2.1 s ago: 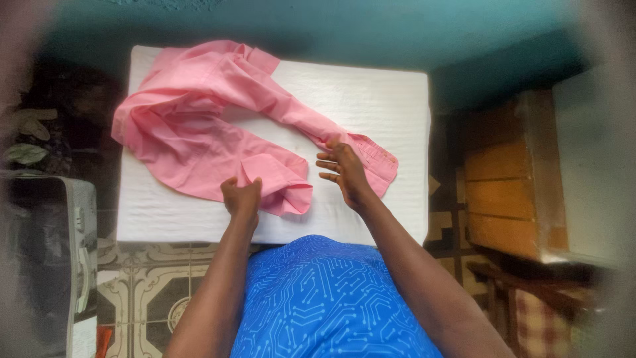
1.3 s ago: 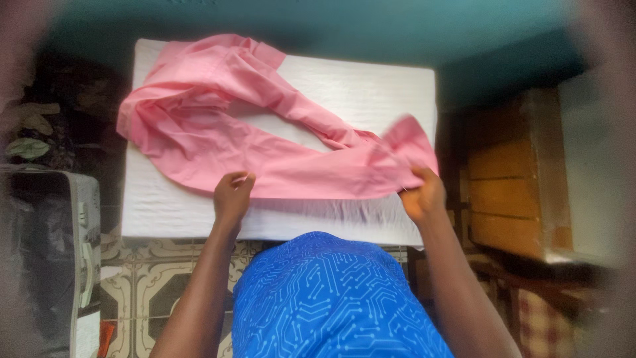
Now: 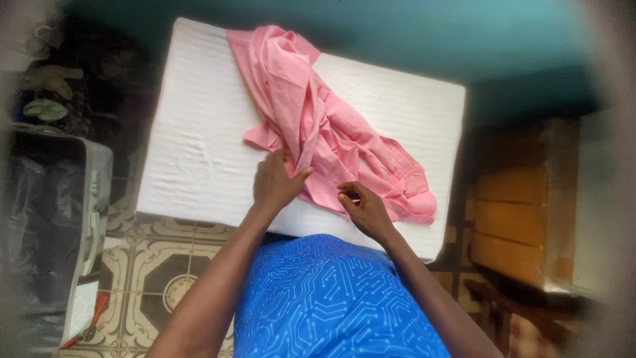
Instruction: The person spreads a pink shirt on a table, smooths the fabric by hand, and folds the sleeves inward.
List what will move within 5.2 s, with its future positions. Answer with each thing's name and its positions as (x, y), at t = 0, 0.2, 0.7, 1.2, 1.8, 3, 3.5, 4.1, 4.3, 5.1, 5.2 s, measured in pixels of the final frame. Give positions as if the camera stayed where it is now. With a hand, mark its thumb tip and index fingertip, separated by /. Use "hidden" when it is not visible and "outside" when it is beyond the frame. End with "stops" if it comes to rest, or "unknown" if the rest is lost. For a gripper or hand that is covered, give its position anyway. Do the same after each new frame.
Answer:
pink long-sleeved shirt: (313, 129) (313, 132) (326, 132) (344, 135) (334, 81) (313, 118) (311, 122) (310, 123) (310, 119) (314, 124) (314, 124)
left hand: (306, 168)/(283, 154) (315, 171)/(310, 167) (322, 208)/(323, 202) (262, 62)/(276, 61) (228, 14)/(220, 20) (251, 187)/(242, 172) (249, 189)/(243, 174) (250, 192)/(241, 180) (246, 191)/(240, 178) (408, 182)/(430, 204) (408, 186)/(423, 201)
right hand: (341, 197)/(342, 190) (340, 195)/(340, 187) (373, 175)/(370, 161) (457, 61)/(447, 57) (489, 26)/(494, 8) (410, 211)/(405, 198) (405, 214)/(402, 201) (408, 218)/(403, 205) (410, 217)/(405, 203) (356, 97)/(353, 95) (355, 108)/(353, 106)

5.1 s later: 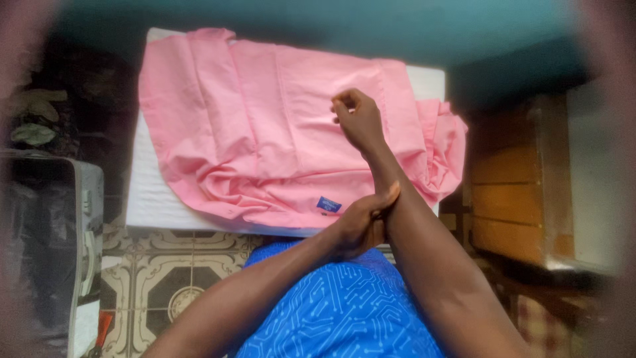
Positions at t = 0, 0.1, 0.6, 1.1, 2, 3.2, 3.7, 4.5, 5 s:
pink long-sleeved shirt: (293, 129) (293, 129) (297, 122) (297, 126) (318, 139) (315, 135) (318, 142) (311, 146) (306, 155)
left hand: (391, 185)/(416, 204) (391, 190)/(409, 202) (279, 162)/(276, 144) (253, 181)/(253, 180) (292, 184)/(268, 129) (292, 179)/(267, 125) (290, 182)/(266, 130) (289, 141)/(284, 155) (249, 139)/(260, 139)
right hand: (333, 101)/(331, 98) (334, 111)/(333, 109) (356, 182)/(352, 161) (373, 193)/(370, 185) (336, 194)/(357, 145) (371, 151)/(395, 126) (392, 161)/(400, 158) (339, 186)/(344, 171) (391, 220)/(391, 210)

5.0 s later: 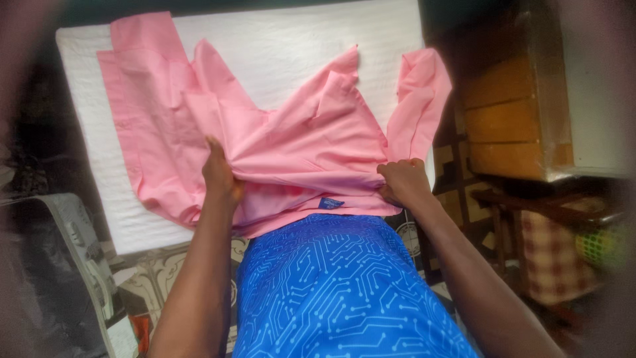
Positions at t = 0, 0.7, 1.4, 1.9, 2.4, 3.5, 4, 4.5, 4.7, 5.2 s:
pink long-sleeved shirt: (278, 139) (249, 70) (264, 117) (261, 122) (258, 120) (241, 115) (241, 119) (220, 115) (220, 110) (210, 123)
left hand: (208, 140)/(221, 135) outside (173, 202)/(133, 212) (218, 134)/(194, 130) (188, 148)/(189, 152) (137, 200)/(105, 199) (296, 157)/(299, 132) (211, 156)/(185, 133) (247, 155)/(224, 117) (212, 117)/(246, 81)
right hand: (384, 186)/(383, 176) outside (396, 180)/(386, 150) (347, 175)/(344, 140) (353, 185)/(356, 140) (384, 163)/(383, 138) (299, 167)/(306, 154) (379, 160)/(372, 143) (378, 137)/(381, 132) (322, 129)/(320, 94)

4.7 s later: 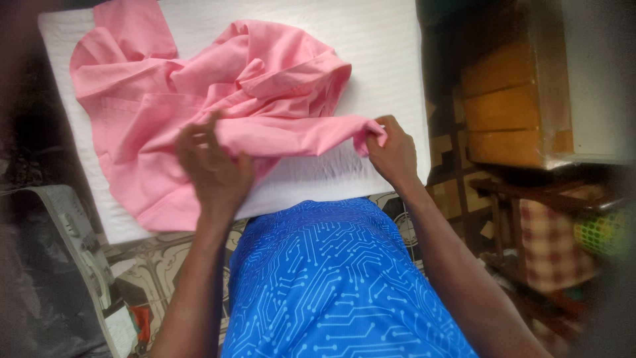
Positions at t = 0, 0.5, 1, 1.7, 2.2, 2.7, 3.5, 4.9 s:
pink long-sleeved shirt: (211, 104) (196, 116) (190, 133) (210, 135) (209, 124) (211, 125) (208, 127) (191, 133)
left hand: (239, 150)/(214, 111) (197, 109)/(233, 73) (92, 135)/(94, 129) (92, 83)/(32, 57) (237, 140)/(242, 130) (256, 136)/(254, 125) (274, 143)/(274, 133) (271, 94)/(259, 85)
right hand: (373, 132)/(376, 127) (311, 122)/(309, 87) (303, 137)/(312, 143) (318, 136)/(314, 139) (314, 148)/(311, 152) (299, 136)/(284, 138) (300, 113)/(284, 115) (293, 136)/(288, 126)

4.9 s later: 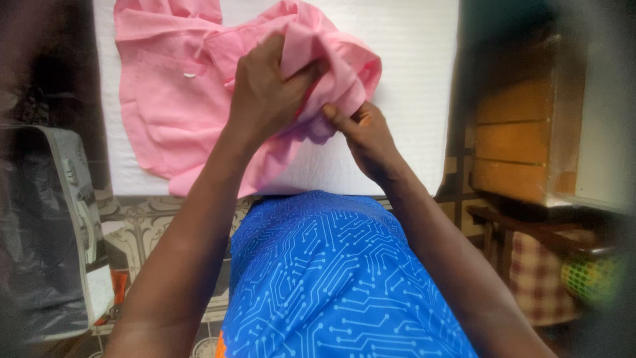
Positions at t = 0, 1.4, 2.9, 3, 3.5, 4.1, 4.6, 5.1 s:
pink long-sleeved shirt: (229, 89) (240, 88) (250, 88) (250, 87) (241, 76) (226, 94) (254, 104) (309, 86)
left hand: (315, 65)/(304, 55) (301, 94)/(304, 111) (288, 110)/(283, 128) (285, 115)/(281, 132) (260, 85)/(268, 86) (124, 93)/(144, 96) (279, 151)/(235, 76) (328, 138)/(301, 109)
right hand: (325, 112)/(318, 105) (334, 100)/(328, 104) (397, 76)/(371, 73) (394, 75)/(368, 73) (285, 167)/(275, 139) (339, 103)/(341, 76) (329, 105)/(327, 109) (441, 116)/(446, 98)

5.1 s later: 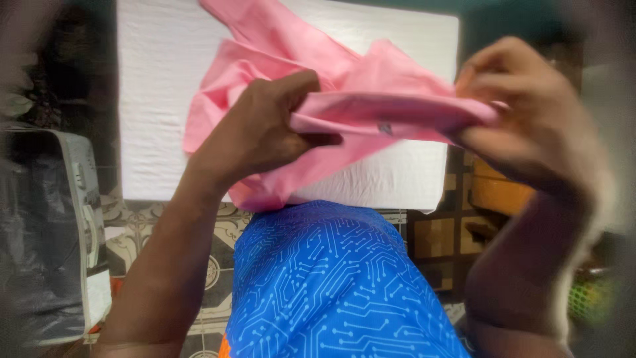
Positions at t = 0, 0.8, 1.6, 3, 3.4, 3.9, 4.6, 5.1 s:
pink long-sleeved shirt: (323, 94) (306, 101) (306, 96) (303, 98) (300, 98) (305, 101) (307, 108) (289, 103)
left hand: (339, 144)/(314, 116) (308, 133)/(310, 120) (303, 106)/(312, 104) (332, 129)/(324, 116) (316, 123)/(319, 120) (292, 111)/(298, 106) (295, 141)/(265, 69) (220, 62)/(218, 67)
right hand: (448, 128)/(454, 111) (347, 126)/(344, 117) (360, 106)/(353, 100) (354, 105)/(348, 97) (357, 103)/(354, 95) (354, 127)/(355, 107) (374, 91)/(365, 79) (394, 98)/(394, 79)

